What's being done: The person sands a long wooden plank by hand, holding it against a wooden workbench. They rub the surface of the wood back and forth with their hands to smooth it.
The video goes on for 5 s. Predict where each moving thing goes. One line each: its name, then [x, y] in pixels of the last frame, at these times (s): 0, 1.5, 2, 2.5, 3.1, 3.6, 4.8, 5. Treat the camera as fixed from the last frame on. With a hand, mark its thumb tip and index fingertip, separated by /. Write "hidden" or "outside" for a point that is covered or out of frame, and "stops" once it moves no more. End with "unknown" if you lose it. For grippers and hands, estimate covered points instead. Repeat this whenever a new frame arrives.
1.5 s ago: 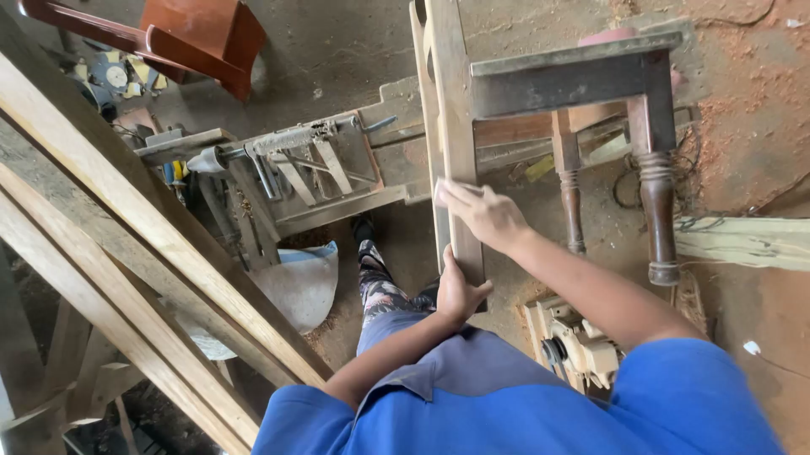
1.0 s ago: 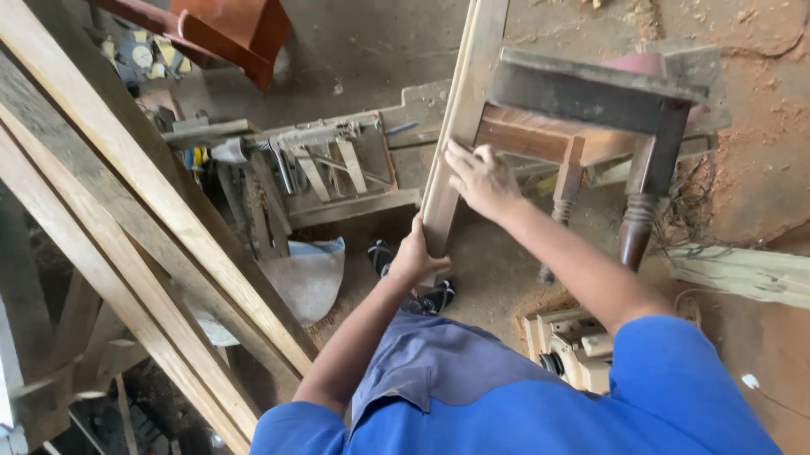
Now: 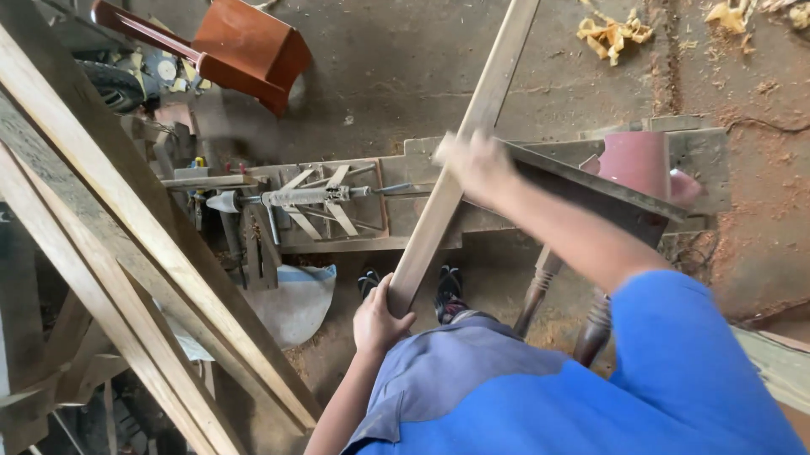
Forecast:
small piece of sandpaper: [445, 150] [419, 192] [447, 152] [415, 235] [443, 152] [414, 228] [412, 268] [455, 168]
left hand: [414, 316]/[392, 275] [393, 305]/[381, 305] [395, 303]/[381, 303] [375, 325]/[352, 299] [376, 323]/[353, 297] [377, 327]/[366, 303] [376, 320]/[375, 303] [375, 321]/[374, 305]
right hand: [448, 159]/[446, 152] [419, 203]/[413, 191] [447, 167]/[439, 145] [422, 258]/[413, 241] [449, 159]/[444, 143] [418, 247]/[417, 228] [422, 279]/[404, 260] [457, 184]/[453, 158]

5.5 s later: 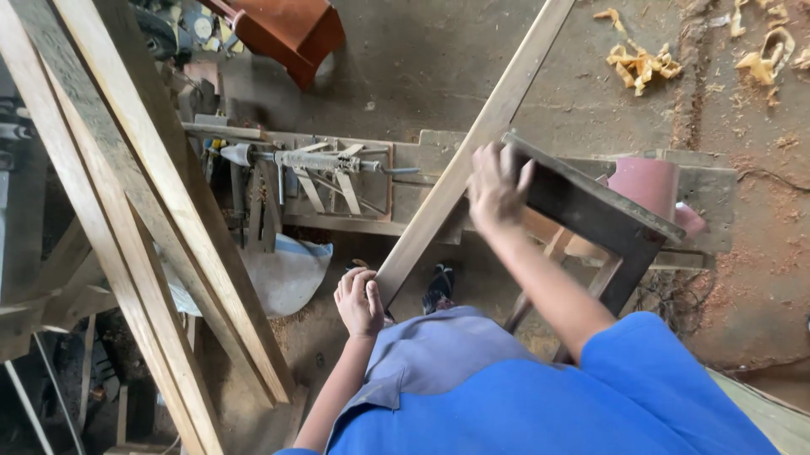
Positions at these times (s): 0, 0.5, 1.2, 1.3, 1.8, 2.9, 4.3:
small piece of sandpaper: [480, 161] [413, 205] [422, 186] [371, 271] [366, 262] [370, 269] [393, 242]
left hand: [372, 283]/[375, 277] [369, 287]/[374, 275] [382, 319]/[367, 303] [383, 320]/[373, 306] [382, 322]/[375, 312] [379, 313]/[371, 307] [384, 332]/[377, 320]
right hand: [473, 177]/[478, 152] [417, 213]/[409, 202] [413, 212]/[410, 194] [373, 291]/[363, 269] [369, 278]/[365, 262] [372, 292]/[366, 272] [392, 259]/[393, 242]

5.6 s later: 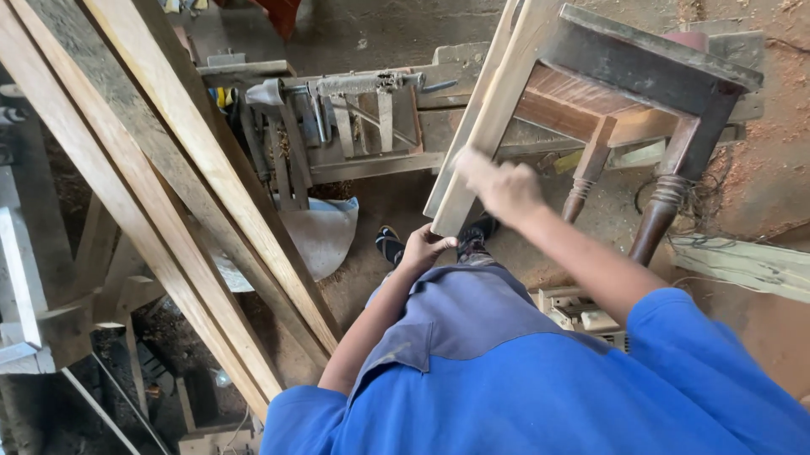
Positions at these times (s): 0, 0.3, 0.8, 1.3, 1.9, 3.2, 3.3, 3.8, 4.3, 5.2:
small piece of sandpaper: [463, 163] [446, 193] [442, 188] [445, 180] [432, 224] [451, 212] [481, 153] [471, 197] [537, 50] [513, 206]
left hand: [462, 237]/[452, 228] [460, 248]/[453, 231] [459, 252]/[450, 230] [454, 255]/[451, 219] [445, 250]/[451, 230] [420, 237]/[437, 216] [433, 217]/[441, 217] [432, 188]/[452, 202] [459, 210]/[475, 230] [561, 48]/[521, 22]
right hand: [469, 181]/[467, 154] [454, 213]/[445, 199] [445, 202]/[440, 182] [452, 206]/[467, 207] [464, 243]/[461, 240] [454, 233]/[445, 208] [473, 167]/[472, 138] [474, 220]/[467, 193] [520, 66]/[524, 36] [500, 224]/[504, 204]

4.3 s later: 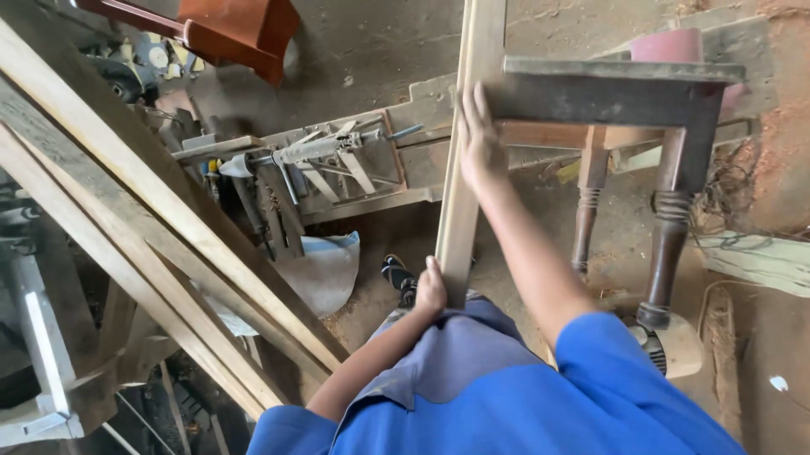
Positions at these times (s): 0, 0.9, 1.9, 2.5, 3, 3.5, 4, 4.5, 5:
small piece of sandpaper: [471, 101] [466, 259] [450, 308] [462, 293] [453, 298] [443, 286] [441, 256] [442, 268] [456, 320]
left hand: [430, 253]/[451, 269] [507, 87]/[465, 64] [490, 150]/[489, 113] stops
right hand: [457, 119]/[457, 89] [453, 278]/[455, 258] [440, 326]/[452, 303] [453, 306]/[469, 288] [451, 317]/[453, 293] [434, 303]/[442, 281] [435, 276]/[442, 252] [434, 288]/[443, 264] [444, 338]/[456, 317]

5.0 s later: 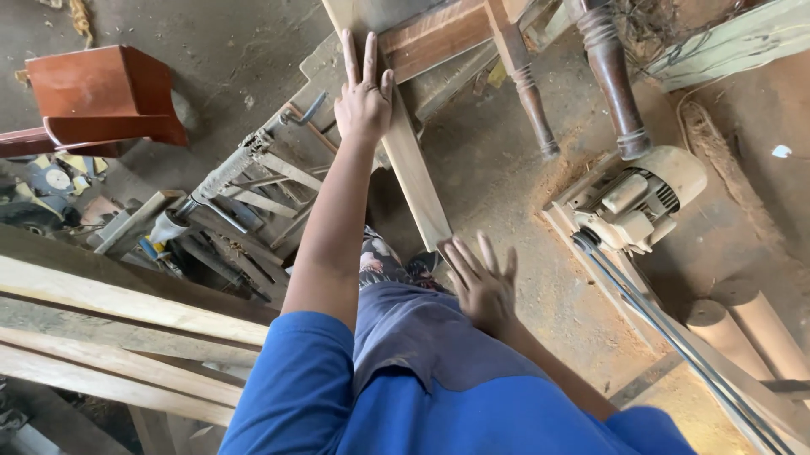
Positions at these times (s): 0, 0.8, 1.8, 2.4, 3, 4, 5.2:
small piece of sandpaper: [452, 250] [423, 237] [427, 251] [421, 238] [418, 232] [431, 223] [430, 222]
right hand: [450, 274]/[449, 247] [426, 255]/[420, 231] [430, 273]/[426, 246] [423, 261]/[420, 235] [420, 253]/[416, 226] [435, 247]/[427, 219] [440, 249]/[427, 218]

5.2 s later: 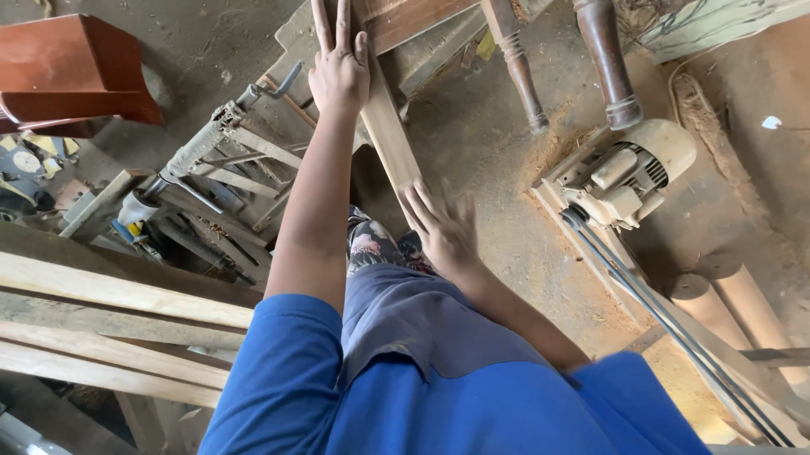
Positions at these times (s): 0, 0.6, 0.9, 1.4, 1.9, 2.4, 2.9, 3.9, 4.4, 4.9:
small piece of sandpaper: [413, 196] [422, 229] [398, 206] [406, 220] [420, 224] [417, 206] [429, 221] [440, 250] [457, 198] [410, 195]
left hand: [362, 32]/outside [361, 33]/[342, 4] [362, 31]/outside [363, 31]/[343, 9] [361, 34]/[345, 11] [362, 33]/[345, 16] [359, 34]/[341, 11] [362, 36]/[343, 11] [407, 281]/[420, 280] [351, 206]/[349, 192]
right hand: [424, 223]/[410, 191] [421, 258]/[417, 226] [401, 234]/[394, 203] [426, 242]/[402, 215] [418, 250]/[414, 221] [419, 230]/[416, 200] [426, 247]/[427, 216] [439, 266]/[432, 242] [455, 216]/[453, 195] [403, 218]/[396, 191]

